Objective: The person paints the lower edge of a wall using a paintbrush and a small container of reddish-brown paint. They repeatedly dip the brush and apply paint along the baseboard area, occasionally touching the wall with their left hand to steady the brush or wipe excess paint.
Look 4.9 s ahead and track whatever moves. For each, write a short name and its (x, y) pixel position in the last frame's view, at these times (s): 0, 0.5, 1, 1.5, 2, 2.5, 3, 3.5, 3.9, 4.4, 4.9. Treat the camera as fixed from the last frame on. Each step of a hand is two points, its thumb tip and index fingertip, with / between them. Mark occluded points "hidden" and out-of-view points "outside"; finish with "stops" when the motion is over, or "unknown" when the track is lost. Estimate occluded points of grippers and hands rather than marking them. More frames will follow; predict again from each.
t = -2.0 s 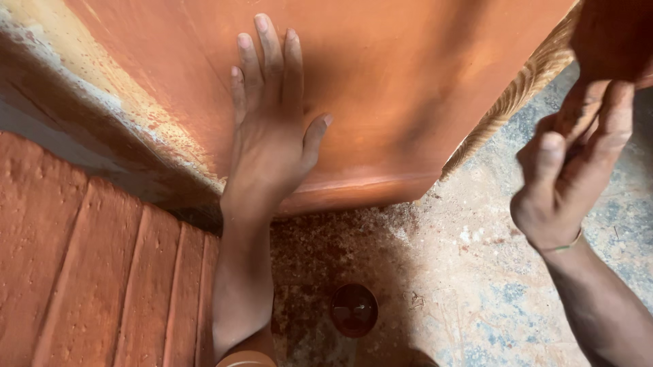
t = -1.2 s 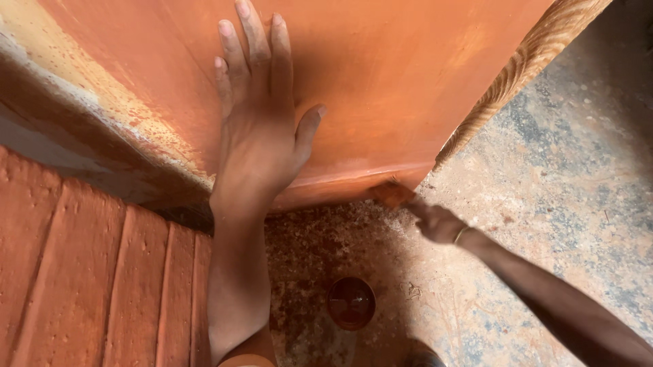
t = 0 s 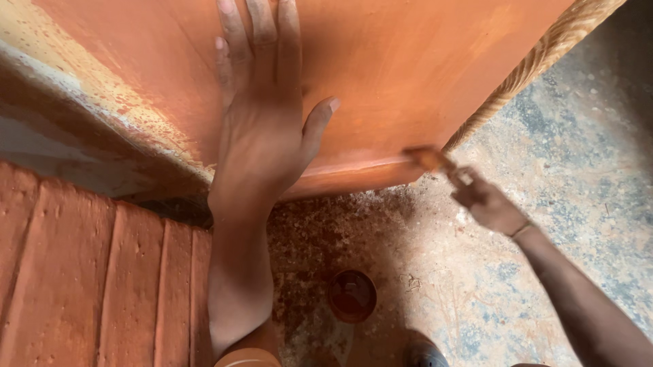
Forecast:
flat paintbrush with wooden handle: (436, 161) (471, 88) (413, 190) (309, 206) (416, 183) (382, 169) (455, 130) (368, 195) (546, 83) (394, 133) (370, 158)
left hand: (335, 93)/outside (336, 95)/(282, 2) (332, 100)/(280, 12) (338, 106)/(294, 15) (341, 117)/(302, 29) (357, 128)/(327, 31) (343, 152)/(307, 75) (341, 152)/(291, 85) (346, 145)/(303, 77) (346, 150)/(302, 77) (347, 150)/(307, 83)
right hand: (454, 197)/(450, 179) (459, 157)/(474, 122) (410, 217)/(413, 202) (323, 231)/(321, 232) (413, 216)/(417, 197) (376, 202)/(381, 181) (444, 181)/(452, 158) (373, 214)/(362, 188) (529, 149)/(531, 140) (406, 210)/(407, 158) (395, 209)/(382, 180)

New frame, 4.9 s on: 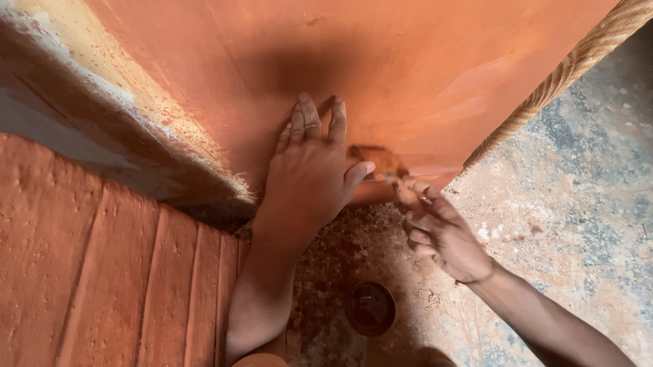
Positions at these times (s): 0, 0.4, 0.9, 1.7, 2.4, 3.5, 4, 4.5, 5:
flat paintbrush with wooden handle: (389, 169) (434, 98) (400, 194) (432, 185) (508, 122) (400, 192) (439, 188) (412, 195) (389, 204)
left hand: (366, 162)/(330, 98) (370, 164)/(332, 100) (369, 163)/(333, 97) (370, 163)/(335, 95) (373, 159)/(340, 89) (377, 166)/(347, 99) (402, 221)/(383, 174) (362, 231)/(342, 210) (334, 218)/(315, 199)
right hand: (412, 220)/(400, 190) (446, 203)/(457, 144) (407, 232)/(401, 210) (447, 226)/(441, 198) (508, 187)/(518, 144) (419, 233)/(413, 212) (435, 229)/(437, 205) (423, 225)/(416, 213) (397, 233)/(399, 220)

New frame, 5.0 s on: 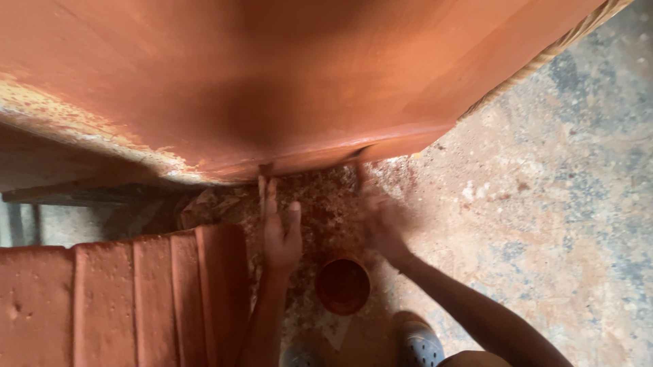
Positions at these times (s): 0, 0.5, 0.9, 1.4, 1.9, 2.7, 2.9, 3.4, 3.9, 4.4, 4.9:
flat paintbrush with wooden handle: (363, 177) (451, 171) (346, 176) (272, 208) (346, 182) (354, 180) (285, 188) (284, 188) (248, 195) (326, 181) (195, 199)
left hand: (295, 204)/(272, 179) (296, 207)/(275, 182) (317, 218)/(312, 203) (313, 219)/(326, 217) (339, 227)/(347, 230) (333, 226)/(336, 213) (290, 218)/(278, 201) (295, 217)/(298, 209) (257, 224)/(249, 206) (323, 228)/(331, 228) (229, 230)/(217, 212)
right hand: (371, 212)/(374, 195) (438, 202)/(449, 183) (352, 210)/(345, 207) (335, 229)/(315, 203) (371, 175)/(363, 139) (371, 175)/(380, 164) (371, 175)/(383, 169) (370, 176)/(379, 171) (369, 177)/(381, 173) stops

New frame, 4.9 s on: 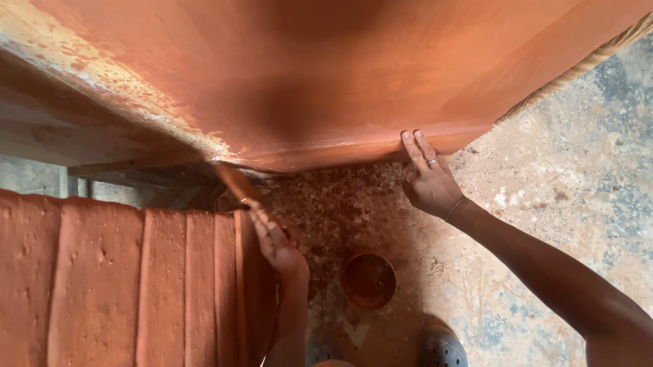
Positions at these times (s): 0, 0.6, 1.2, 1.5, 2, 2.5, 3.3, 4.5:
flat paintbrush with wooden handle: (243, 190) (302, 173) (345, 179) (314, 169) (369, 166) (275, 178) (351, 152) (369, 150)
left hand: (271, 221)/(260, 203) (305, 215)/(298, 191) (354, 217)/(343, 187) (319, 212)/(310, 186) (371, 214)/(360, 181) (303, 216)/(283, 196) (351, 205)/(336, 172) (355, 194)/(355, 166)

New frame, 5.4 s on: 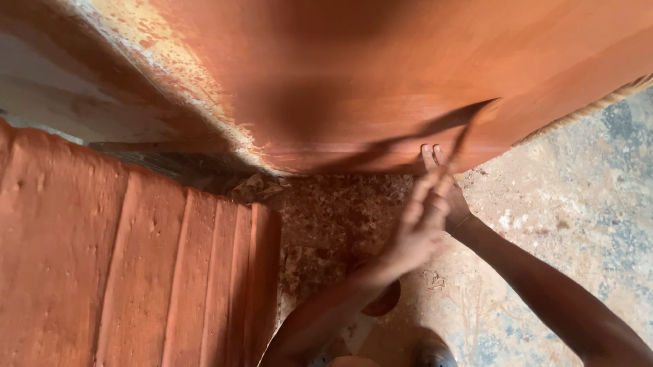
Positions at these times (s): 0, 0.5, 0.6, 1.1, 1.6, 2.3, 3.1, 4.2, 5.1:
flat paintbrush with wooden handle: (456, 151) (239, 164) (298, 160) (357, 156) (344, 180) (260, 194) (465, 154) (395, 144) (334, 180)
left hand: (438, 201)/(441, 168) (282, 200)/(256, 176) (303, 196)/(309, 161) (360, 211)/(348, 179) (355, 215)/(340, 188) (296, 225)/(275, 212) (448, 199)/(447, 166) (368, 207)/(376, 179) (337, 222)/(329, 199)
right hand: (411, 195)/(425, 194) (411, 193)/(428, 196) (410, 194)/(429, 199) (412, 192)/(426, 190) (413, 192)/(426, 193) (414, 189)/(431, 196) (419, 187)/(424, 177) (417, 190)/(423, 188) (414, 192)/(428, 195)

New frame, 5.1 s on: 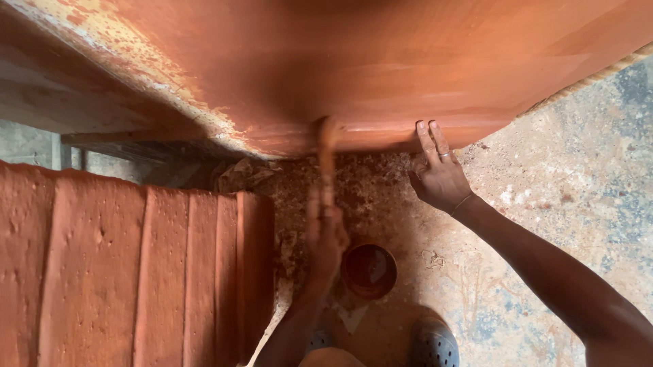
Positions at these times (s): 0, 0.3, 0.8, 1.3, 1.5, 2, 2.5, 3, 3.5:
flat paintbrush with wooden handle: (326, 163) (241, 170) (348, 168) (310, 176) (359, 172) (276, 179) (330, 169) (325, 174) (357, 168)
left hand: (330, 208)/(322, 183) (274, 213)/(256, 195) (346, 213)/(342, 191) (324, 200)/(325, 188) (348, 215)/(347, 197) (297, 202)/(302, 194) (331, 208)/(321, 186) (336, 204)/(342, 192) (370, 226)/(360, 203)
right hand: (413, 175)/(428, 177) (412, 174)/(426, 175) (415, 173)/(430, 177) (415, 173)/(427, 173) (415, 174)/(425, 174) (416, 171)/(429, 174) (414, 174)/(421, 168) (417, 173)/(429, 176) (369, 213)/(359, 210)

